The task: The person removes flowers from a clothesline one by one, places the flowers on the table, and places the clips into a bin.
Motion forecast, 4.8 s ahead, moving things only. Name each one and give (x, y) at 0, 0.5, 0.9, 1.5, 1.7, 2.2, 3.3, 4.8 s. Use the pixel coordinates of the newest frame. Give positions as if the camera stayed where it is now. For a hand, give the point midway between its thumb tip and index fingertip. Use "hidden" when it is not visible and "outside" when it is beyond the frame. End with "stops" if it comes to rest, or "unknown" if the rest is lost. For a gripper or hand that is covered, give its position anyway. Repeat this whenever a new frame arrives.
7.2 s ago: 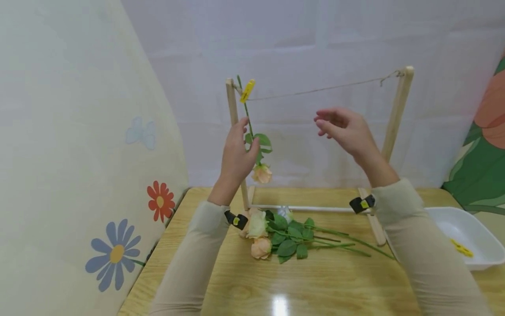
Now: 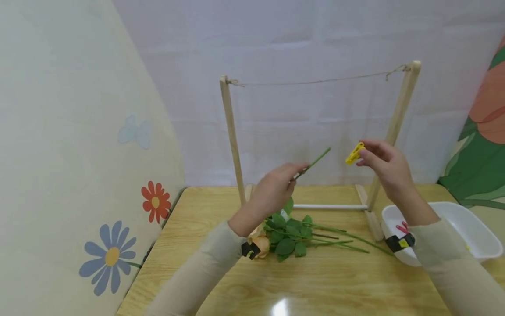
peach rose with green stem: (290, 183) (293, 204) (272, 201) (277, 210) (279, 212) (281, 217) (284, 223) (283, 224)
yellow clothespin: (355, 153) (368, 161) (382, 165) (399, 173) (402, 178) (413, 186) (435, 212) (444, 248)
left hand: (286, 173) (295, 179) (301, 189) (309, 203) (311, 206) (315, 213) (310, 227) (311, 230)
right hand: (340, 149) (353, 156) (368, 160) (384, 168) (387, 172) (397, 182) (419, 204) (409, 221)

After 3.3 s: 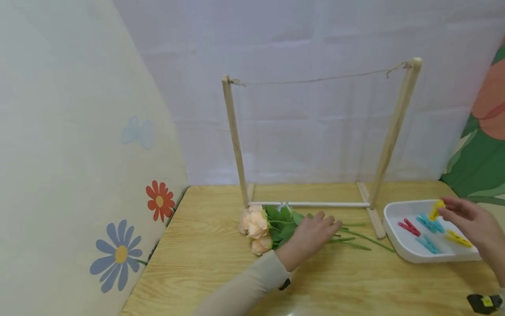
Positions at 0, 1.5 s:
yellow clothespin: (436, 210) (446, 245)
right hand: (420, 201) (410, 219)

